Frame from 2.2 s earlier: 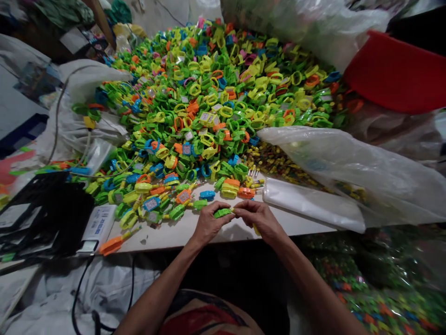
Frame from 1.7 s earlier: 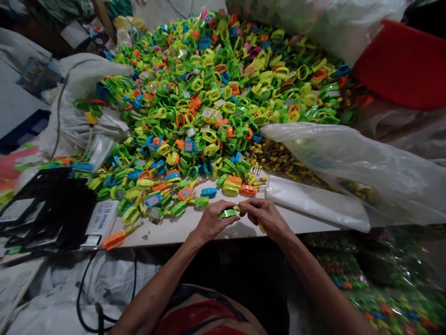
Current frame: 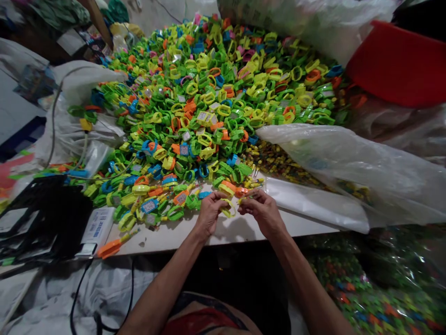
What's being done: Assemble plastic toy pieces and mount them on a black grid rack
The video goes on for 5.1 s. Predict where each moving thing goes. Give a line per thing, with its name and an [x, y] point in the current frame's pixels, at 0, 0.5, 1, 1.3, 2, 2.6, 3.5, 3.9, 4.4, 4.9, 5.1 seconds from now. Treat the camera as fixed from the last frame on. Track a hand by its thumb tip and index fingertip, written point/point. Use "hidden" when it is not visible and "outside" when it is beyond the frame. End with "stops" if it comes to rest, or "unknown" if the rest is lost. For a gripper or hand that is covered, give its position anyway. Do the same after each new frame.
yellow plastic toy watch: [226, 208] [228, 219] [228, 220] [224, 224] hidden hidden hidden hidden hidden hidden hidden
yellow plastic toy watch: [226, 190] [226, 190] [226, 190] [226, 190] [226, 190] [207, 190] [229, 210] [224, 215] [226, 222] hidden hidden
small yellow plastic peg: hidden hidden hidden hidden hidden hidden [238, 202] [236, 206] [237, 211] hidden hidden
left hand: [229, 203]/[226, 197] [232, 214]/[235, 217] [231, 219]/[234, 222] [233, 217]/[234, 225] [220, 186]/[223, 182] [213, 187]/[215, 189] [230, 212]/[236, 206] [226, 215]/[228, 212] [233, 215]/[228, 218] [206, 188]/[206, 182] [225, 187]/[228, 186]
right hand: [240, 201]/[246, 198] [239, 201]/[243, 203] [237, 207]/[239, 201] [235, 211]/[239, 210] [253, 186]/[253, 184] [257, 170]/[259, 170] [243, 200]/[240, 200] [241, 206]/[238, 202] [243, 213]/[240, 207] [259, 187]/[255, 183] [259, 181]/[254, 180]

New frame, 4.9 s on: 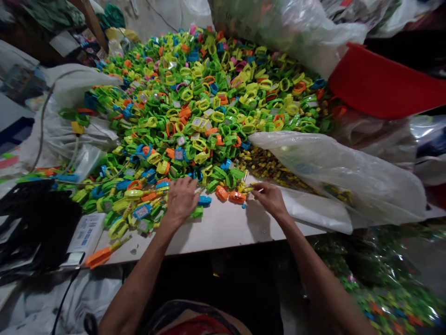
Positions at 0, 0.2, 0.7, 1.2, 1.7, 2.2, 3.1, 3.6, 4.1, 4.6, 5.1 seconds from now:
orange plastic toy watch: [221, 194] [224, 195] [220, 202] [217, 218] [217, 226] [195, 188] stops
orange plastic toy watch: [237, 197] [237, 197] [237, 197] [237, 197] [237, 197] [237, 197] [220, 202] [221, 213] [222, 220] [222, 222] [220, 224]
small yellow plastic peg: hidden hidden [230, 195] [224, 206] [228, 215] hidden hidden hidden hidden hidden hidden
small yellow plastic peg: hidden hidden hidden hidden hidden hidden [252, 196] [237, 204] [232, 213] [231, 216] [229, 219]
left hand: [200, 192]/[200, 186] [219, 191]/[221, 190] [223, 202]/[222, 199] [220, 213]/[222, 214] [228, 218]/[224, 225] [223, 198]/[224, 192] [220, 200]/[221, 196] [233, 212]/[225, 208] [233, 220]/[229, 213] [233, 224]/[231, 217] [231, 227]/[231, 218]
right hand: [251, 191]/[248, 187] [251, 185]/[247, 184] [233, 198]/[236, 194] [228, 205]/[226, 202] [230, 217]/[226, 215] [249, 195]/[247, 191] [242, 197]/[243, 196] [231, 207]/[230, 197] [230, 215]/[232, 214] [233, 220]/[230, 216] [231, 221]/[228, 219]

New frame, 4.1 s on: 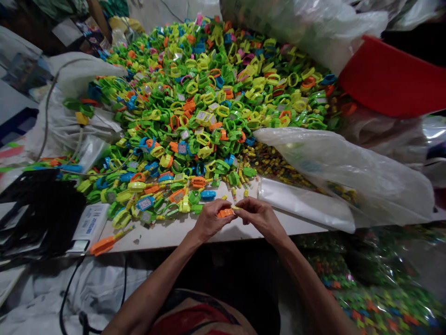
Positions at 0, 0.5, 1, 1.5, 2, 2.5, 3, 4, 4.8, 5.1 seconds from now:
orange plastic toy watch: [225, 213] [226, 215] [224, 217] [214, 225] [157, 189] stops
green plastic toy watch: hidden hidden hidden hidden hidden hidden [223, 194] [217, 215] [217, 208] [214, 215]
small yellow plastic peg: [235, 207] [234, 211] [232, 214] [224, 223] hidden hidden hidden hidden hidden hidden
left hand: [235, 214]/[232, 208] [236, 218]/[234, 211] [233, 221]/[234, 213] [225, 227]/[220, 227] [218, 179]/[215, 179] [218, 181]/[218, 178] [233, 195]/[225, 193] [226, 222]/[223, 222] [225, 214]/[224, 208] [224, 225]/[219, 220]
right hand: [233, 209]/[235, 208] [236, 214]/[233, 210] [234, 215]/[231, 213] [225, 224]/[222, 225] [222, 197]/[222, 197] [233, 193]/[232, 188] [233, 189]/[230, 189] [227, 217]/[225, 217] [222, 207]/[223, 206] [219, 218]/[219, 218]

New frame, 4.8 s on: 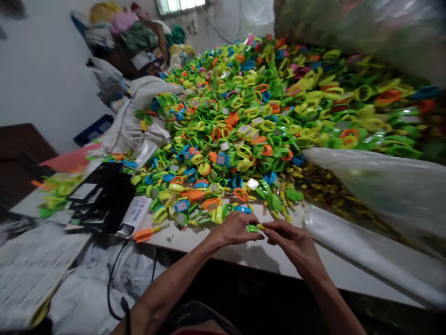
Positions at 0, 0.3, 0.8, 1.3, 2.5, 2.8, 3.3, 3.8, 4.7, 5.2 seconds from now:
green plastic toy watch: [274, 201] [274, 201] [274, 201] [281, 212] [262, 238] [260, 244] hidden hidden hidden hidden
green plastic toy watch: hidden hidden hidden hidden hidden hidden hidden [263, 198] [259, 225] hidden
left hand: [261, 237]/[260, 229] [259, 249]/[254, 241] [260, 206]/[265, 206] [281, 216]/[278, 212] [264, 237]/[268, 242] [273, 241]/[265, 248] [252, 194]/[255, 190] [264, 202]/[263, 198] [269, 232]/[266, 227] [236, 193]/[235, 188]
right hand: [262, 229]/[261, 227] [258, 241]/[256, 240] [278, 219]/[277, 216] [295, 222]/[292, 221] [281, 229]/[275, 236] [275, 237]/[272, 244] [265, 204]/[267, 200] [275, 204]/[275, 207] [276, 223]/[277, 236] [253, 203]/[253, 207]

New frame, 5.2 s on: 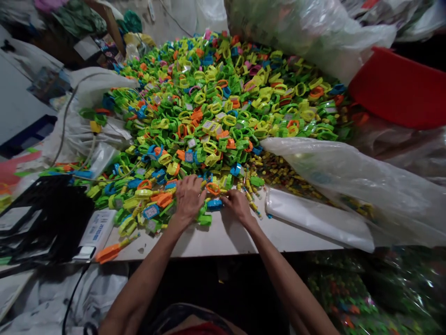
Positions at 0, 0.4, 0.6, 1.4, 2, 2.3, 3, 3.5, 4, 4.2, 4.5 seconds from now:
green plastic toy watch: hidden hidden hidden [231, 208] [232, 217] [233, 216] [233, 228] hidden hidden hidden hidden
yellow plastic toy watch: hidden hidden hidden [221, 182] [221, 182] [221, 182] [221, 182] [221, 182] [224, 179] [230, 191] [234, 205]
left hand: [206, 189]/[205, 184] [228, 179]/[229, 175] [228, 180]/[232, 179] [239, 209]/[234, 202] [238, 220]/[243, 208] [237, 220]/[245, 212] [237, 233]/[235, 231] [216, 189]/[214, 186] [226, 184]/[222, 184] [232, 196]/[229, 195] [233, 206]/[228, 203]
right hand: [224, 196]/[225, 199] [238, 203]/[236, 202] [247, 200]/[249, 199] [241, 208]/[241, 206] [242, 213]/[239, 212] [243, 215]/[240, 214] [243, 227]/[239, 228] [239, 189]/[239, 187] [240, 186]/[242, 186] [241, 189]/[241, 187] [245, 202]/[245, 204]

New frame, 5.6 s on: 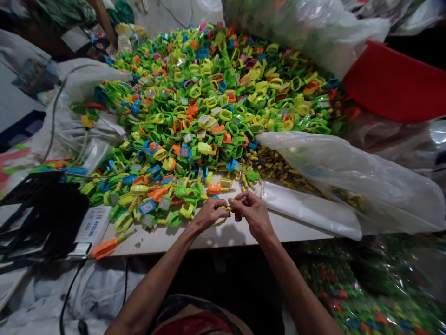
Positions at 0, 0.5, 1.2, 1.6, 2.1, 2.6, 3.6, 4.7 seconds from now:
yellow plastic toy watch: hidden hidden [226, 190] [225, 200] [224, 213] [221, 215] [225, 229] hidden
small yellow plastic peg: hidden hidden [246, 188] [243, 196] [244, 210] [238, 213] [236, 231] hidden
left hand: [229, 213]/[229, 216] [209, 180]/[208, 175] [226, 179]/[229, 176] [236, 202]/[228, 194] [236, 211]/[230, 206] [233, 218]/[230, 207] [232, 235]/[231, 230] [211, 172]/[213, 172]
right hand: [230, 199]/[237, 202] [245, 192]/[248, 191] [239, 188]/[236, 188] [236, 195]/[233, 194] [233, 211]/[237, 210] [234, 217]/[237, 214] [234, 224]/[252, 237] [247, 204]/[245, 205]

